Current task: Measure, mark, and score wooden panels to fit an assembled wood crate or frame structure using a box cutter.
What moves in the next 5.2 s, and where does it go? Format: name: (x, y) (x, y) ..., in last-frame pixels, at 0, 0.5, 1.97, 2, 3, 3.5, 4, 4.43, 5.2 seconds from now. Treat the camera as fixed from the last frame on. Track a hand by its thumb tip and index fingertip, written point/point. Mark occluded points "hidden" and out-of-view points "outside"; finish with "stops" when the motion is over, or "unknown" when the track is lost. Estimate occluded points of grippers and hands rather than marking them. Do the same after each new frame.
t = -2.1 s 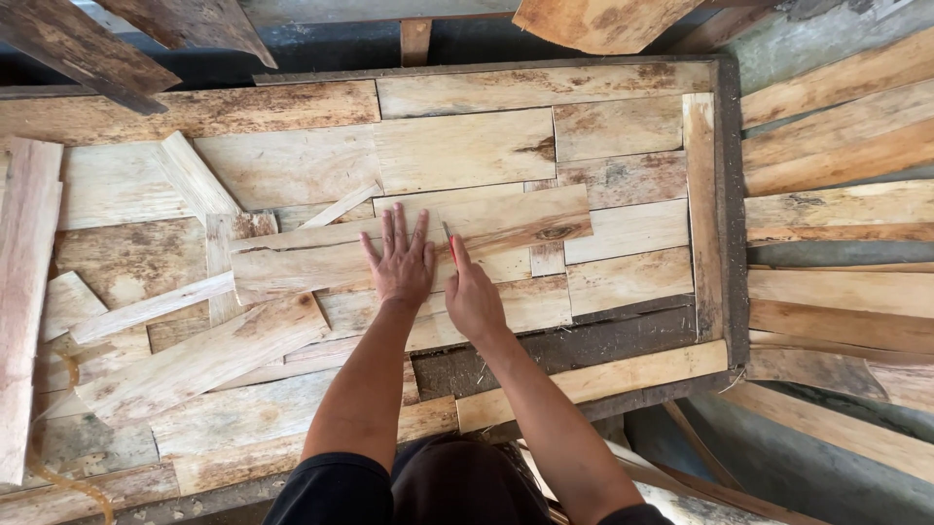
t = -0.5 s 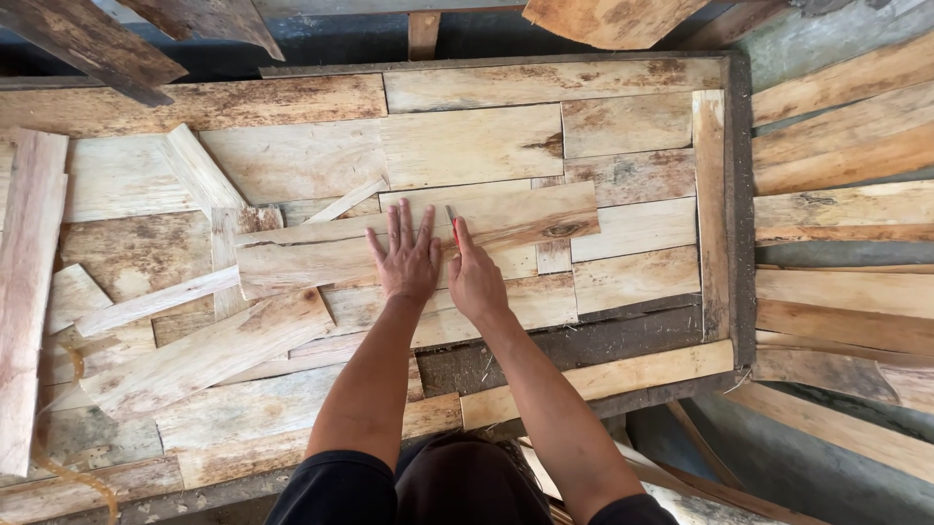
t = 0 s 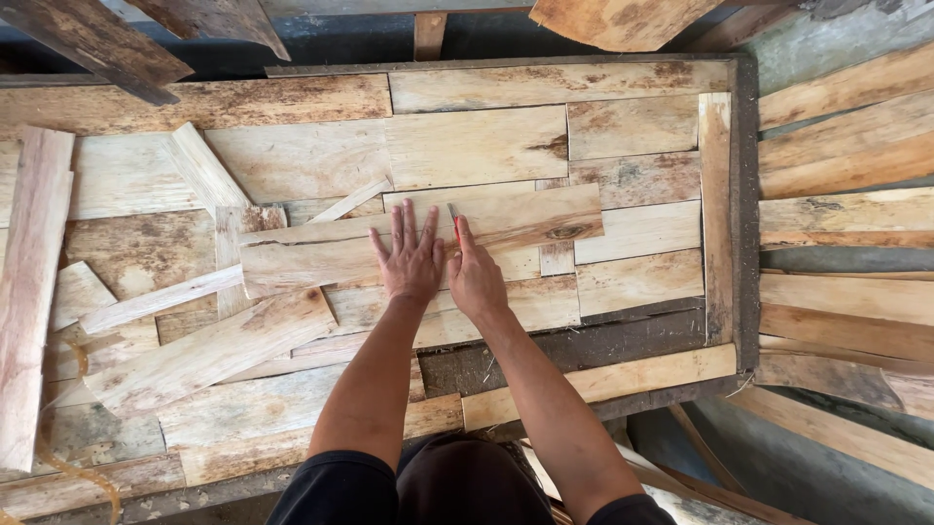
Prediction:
red box cutter: (455, 229) (456, 235) (477, 308) (477, 308) (477, 308) (477, 308) (482, 319) (487, 313) (515, 375)
pale wood panel with a dark streak and knot: (528, 219) (528, 219) (535, 218) (537, 218) (535, 338) (508, 371) (512, 382) (520, 391) (514, 385)
left hand: (439, 241)/(433, 207) (440, 239)/(435, 206) (435, 238)/(430, 206) (435, 238)/(430, 206) (435, 239)/(425, 202) (423, 368)/(419, 358) (456, 412)/(442, 370) (456, 412)/(451, 369) (461, 417)/(453, 407)
right hand: (455, 255)/(468, 214) (452, 261)/(466, 219) (614, 197)/(613, 192) (614, 198)/(612, 192) (611, 324)/(606, 320) (576, 357)/(573, 354) (488, 349)/(508, 318) (505, 343)/(512, 321) (515, 406)/(538, 356)

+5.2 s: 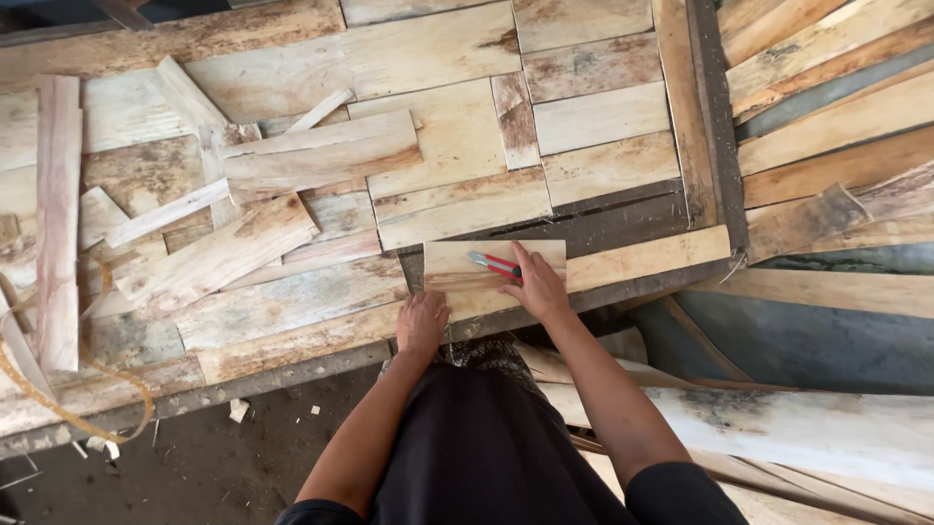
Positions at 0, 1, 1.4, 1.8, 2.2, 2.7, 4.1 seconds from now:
red box cutter: (498, 265) (545, 246) (565, 233) (571, 236) (568, 237) (568, 237) (549, 257)
pale wood panel with a dark streak and knot: (493, 270) (486, 268) (483, 257) stops
left hand: (449, 310)/(440, 302) (453, 312)/(436, 273) (455, 311)/(432, 274) (455, 311)/(431, 273) (455, 310)/(431, 271) (455, 310)/(430, 272) (453, 314)/(452, 291)
right hand: (499, 292)/(515, 240) (547, 257)/(551, 246) (555, 240)/(559, 228) (558, 240)/(559, 229) (554, 243)/(555, 230) (552, 244)/(553, 227) (553, 265)/(556, 248)

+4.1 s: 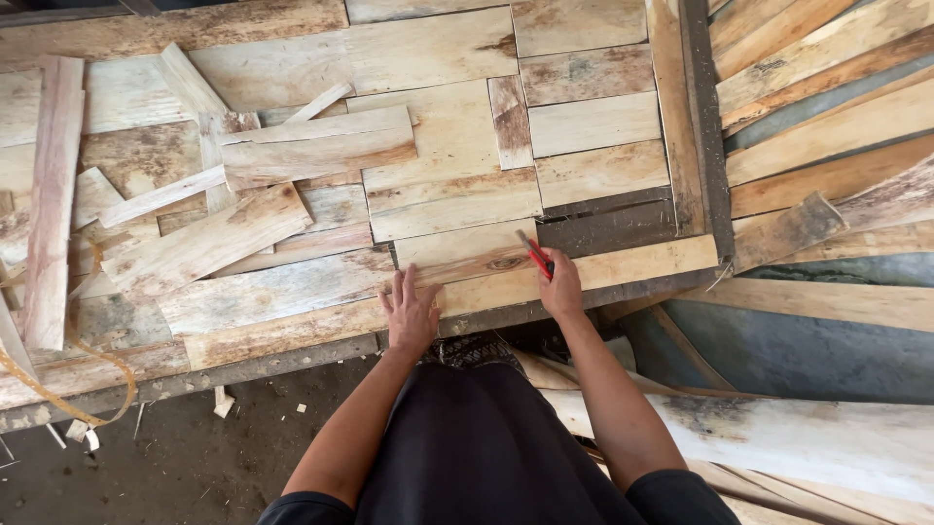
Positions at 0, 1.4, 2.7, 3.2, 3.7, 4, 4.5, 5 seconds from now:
red box cutter: (537, 258) (539, 255) (450, 252) (445, 252) (444, 259) (446, 260) (460, 255) (433, 279)
left hand: (437, 310)/(438, 286) (441, 309)/(430, 285) (393, 301)/(376, 255) (381, 290)/(372, 251) (369, 291)/(381, 256) (358, 298)/(383, 259) (377, 290)/(382, 259) (377, 289)/(381, 256)
right hand: (540, 266)/(543, 249) (541, 264)/(543, 250) (456, 259)/(455, 243) (453, 260)/(453, 245) (453, 269)/(450, 252) (456, 269)/(453, 254) (463, 270)/(465, 270) (428, 294)/(440, 283)

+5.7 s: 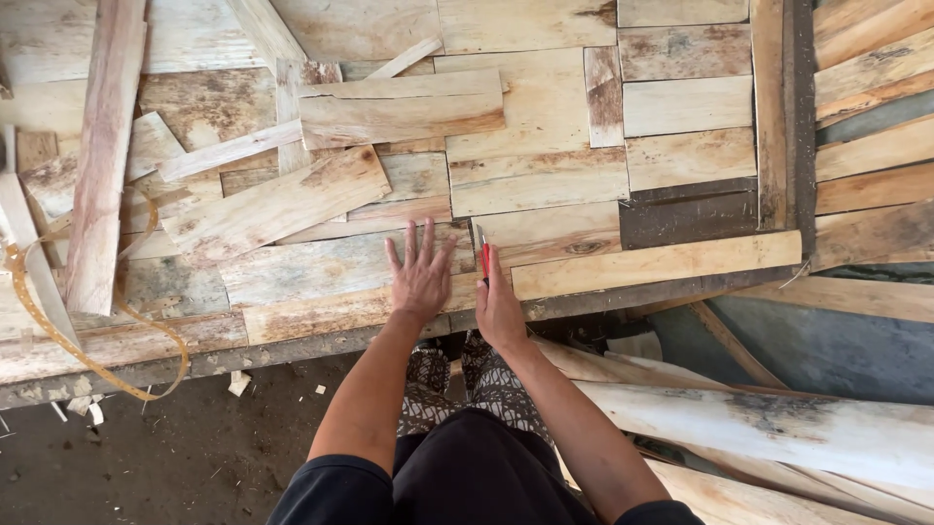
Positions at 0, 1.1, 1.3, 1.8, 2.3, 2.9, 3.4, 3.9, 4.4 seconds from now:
red box cutter: (485, 257) (468, 252) (468, 252) (468, 255) (468, 260) (470, 278) (473, 291) (477, 261) (469, 248)
right hand: (479, 282)/(498, 244) (460, 282)/(477, 241) (462, 285)/(477, 242) (461, 291)/(477, 245) (461, 293)/(475, 251) (463, 314)/(480, 267) (465, 328)/(483, 281) (472, 289)/(489, 249) (463, 271)/(478, 232)

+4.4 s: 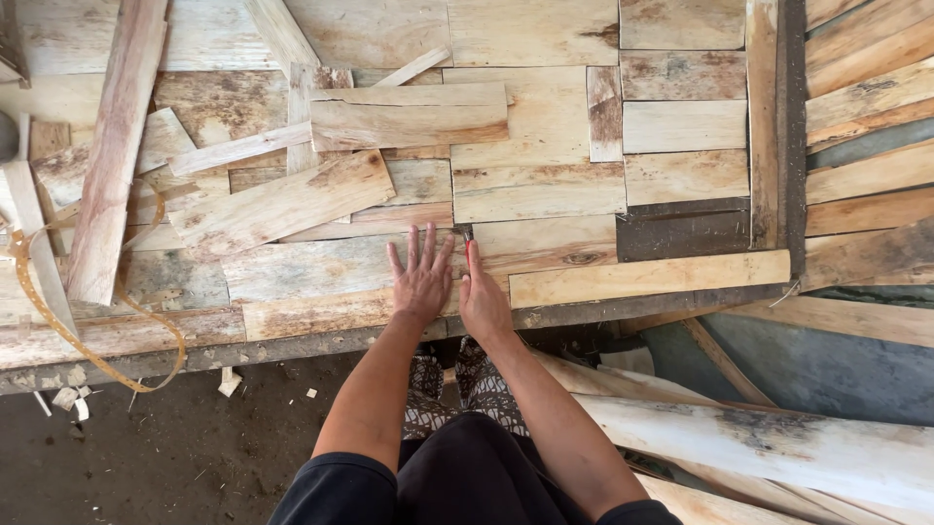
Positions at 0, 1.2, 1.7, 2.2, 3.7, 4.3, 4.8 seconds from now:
red box cutter: (470, 255) (469, 270) (472, 292) (472, 299) (469, 252) (470, 265) (470, 288)
right hand: (464, 278)/(480, 240) (463, 303)/(477, 261) (466, 326)/(479, 284) (469, 332)/(481, 292) (465, 276)/(478, 240) (466, 291)/(477, 253) (464, 321)/(478, 279)

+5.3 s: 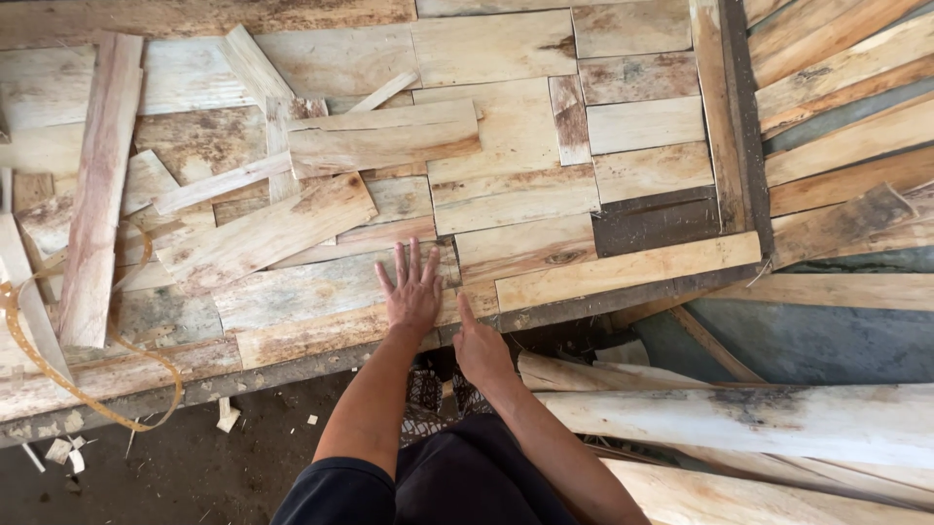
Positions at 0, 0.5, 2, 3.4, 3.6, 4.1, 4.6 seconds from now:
red box cutter: (461, 302) (463, 303) (458, 269) (462, 301) (460, 301) (461, 309) (466, 309)
right hand: (457, 335)/(466, 291) (459, 336)/(470, 295) (457, 293)/(468, 255) (456, 329)/(467, 289) (456, 331)/(466, 291) (457, 339)/(465, 297) (469, 329)/(473, 291)

